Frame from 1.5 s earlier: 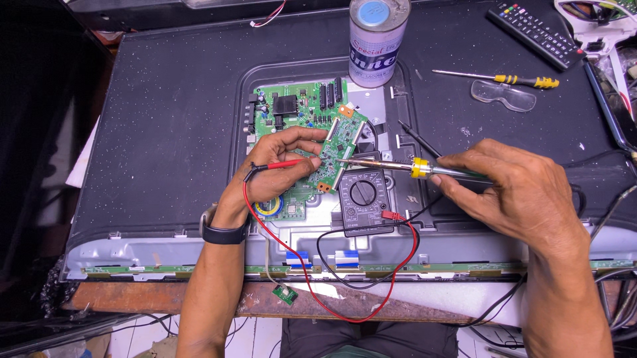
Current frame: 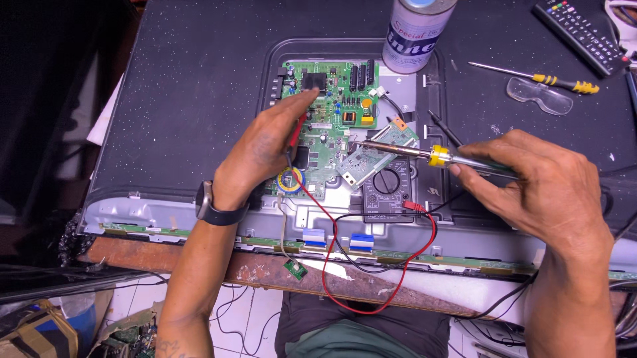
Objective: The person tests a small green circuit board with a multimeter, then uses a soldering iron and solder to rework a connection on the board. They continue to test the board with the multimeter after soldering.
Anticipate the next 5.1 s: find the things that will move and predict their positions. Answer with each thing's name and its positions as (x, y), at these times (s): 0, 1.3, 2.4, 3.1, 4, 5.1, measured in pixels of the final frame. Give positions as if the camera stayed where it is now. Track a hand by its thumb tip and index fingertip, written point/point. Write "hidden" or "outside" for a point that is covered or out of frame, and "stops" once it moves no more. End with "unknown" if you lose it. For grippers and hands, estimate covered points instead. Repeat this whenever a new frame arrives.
soldering iron with yellow collar: (446, 157) (468, 163) (465, 167) (470, 173) (494, 133) (419, 145)
small green circuit board: (376, 152) (376, 152) (376, 152) (376, 152) (388, 145) (385, 152)
red multimeter probe: (297, 131) (317, 144) (317, 144) hidden hidden hidden
yellow and blue solder spool: (289, 179) hidden (248, 171) (332, 136) (338, 142) (335, 141)
left hand: (280, 144)/(315, 90) (289, 123)/(301, 128) (255, 170)/(269, 159) (346, 144)/(349, 143) (363, 169)/(355, 144) (357, 158)/(358, 142)
right hand: (462, 166)/(466, 150) (481, 173)/(491, 158) (481, 176)/(488, 159) (487, 183)/(494, 166) (513, 164)/(520, 145) (404, 172)/(409, 151)

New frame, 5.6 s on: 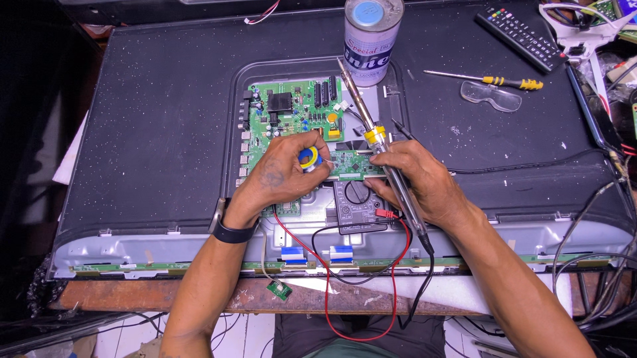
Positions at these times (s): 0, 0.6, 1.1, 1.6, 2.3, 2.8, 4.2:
soldering iron with yellow collar: (382, 153) (368, 151) (362, 155) (361, 157) (373, 143) (373, 141) (459, 192)
yellow and blue solder spool: (309, 157) (317, 164) (319, 166) (320, 168) (312, 163) (308, 161) (303, 158)
left hand: (329, 170)/(328, 163) (340, 172)/(339, 163) (344, 173)/(344, 164) (342, 174)/(343, 164) (338, 167)/(339, 159) (332, 167)/(333, 164) (324, 163)/(323, 158)
right hand: (372, 182)/(372, 160) (359, 176)/(357, 174) (359, 177)/(353, 176) (357, 177)/(356, 181) (360, 173)/(362, 167) (358, 173)/(360, 164) (446, 188)/(426, 176)

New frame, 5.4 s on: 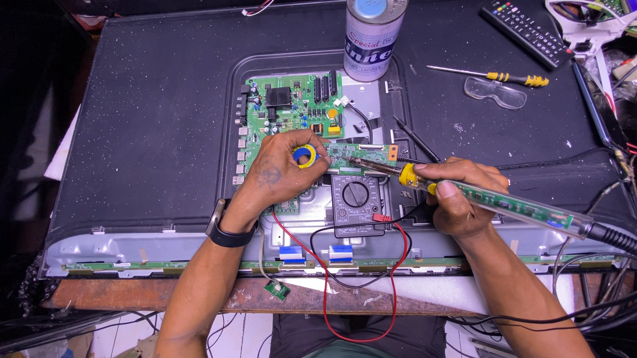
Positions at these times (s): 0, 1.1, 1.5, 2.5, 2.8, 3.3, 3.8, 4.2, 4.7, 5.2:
soldering iron with yellow collar: (458, 190) (459, 191) (459, 191) (456, 204) (456, 206) (454, 206) (454, 205) (453, 205) (453, 204) (457, 195)
right hand: (443, 182)/(425, 171) (443, 184)/(423, 170) (443, 182)/(423, 169) (434, 202)/(414, 186) (430, 206)/(412, 188) (431, 207)/(409, 187) (430, 207)/(408, 187) (430, 205)/(409, 187) (429, 203)/(410, 186) (437, 196)/(418, 178)

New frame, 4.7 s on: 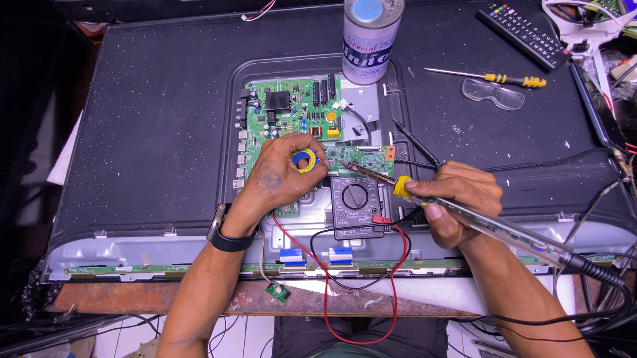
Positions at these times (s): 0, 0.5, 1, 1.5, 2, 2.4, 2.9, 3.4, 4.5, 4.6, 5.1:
soldering iron with yellow collar: (451, 206) (455, 197) (455, 195) (456, 193) (456, 194) (456, 194) (458, 189) (461, 180) (459, 183) (459, 184) (453, 196)
right hand: (427, 205)/(409, 188) (436, 197)/(417, 180) (429, 189)/(417, 178) (431, 188)/(421, 178) (433, 188)/(421, 177) (432, 189)/(420, 178) (435, 182)/(424, 173) (439, 173)/(427, 164) (436, 176)/(427, 167) (438, 178)/(428, 169) (430, 191)/(420, 181)

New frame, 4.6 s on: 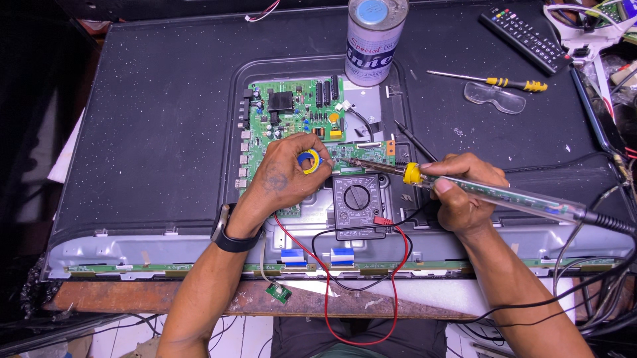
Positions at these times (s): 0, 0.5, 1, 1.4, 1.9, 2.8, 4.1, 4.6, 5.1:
soldering iron with yellow collar: (461, 186) (455, 198) (456, 196) (455, 202) (452, 206) (453, 206) (450, 215) stops
right hand: (440, 180)/(430, 170) (432, 192)/(422, 182) (433, 189)/(422, 179) (430, 195)/(420, 184) (424, 201)/(413, 187) (425, 200)/(415, 187) (421, 207)/(408, 193) (419, 211)/(406, 197) (418, 213)/(406, 198)

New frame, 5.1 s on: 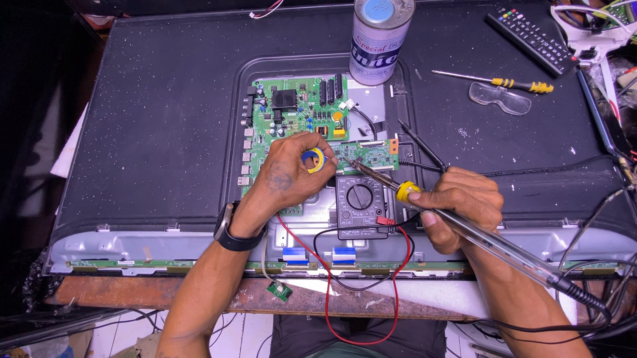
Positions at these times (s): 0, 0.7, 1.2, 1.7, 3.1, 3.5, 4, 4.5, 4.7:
soldering iron with yellow collar: (453, 220) (451, 222) (452, 219) (451, 218) (458, 201) (458, 202) (455, 212) (436, 235) (436, 237)
left hand: (333, 160)/(332, 156) (332, 160)/(331, 156) (332, 161)/(331, 158) (333, 160)/(330, 156) (340, 157)/(338, 153) (341, 157)/(340, 152) (339, 161)/(344, 142) (335, 162)/(339, 143) (334, 162)/(338, 143)
right hand: (421, 214)/(409, 198) (421, 215)/(407, 199) (422, 213)/(408, 197) (422, 212)/(408, 196) (432, 195)/(422, 184) (430, 196)/(420, 186) (425, 203)/(414, 191) (408, 221)/(399, 211) (409, 223)/(398, 212)

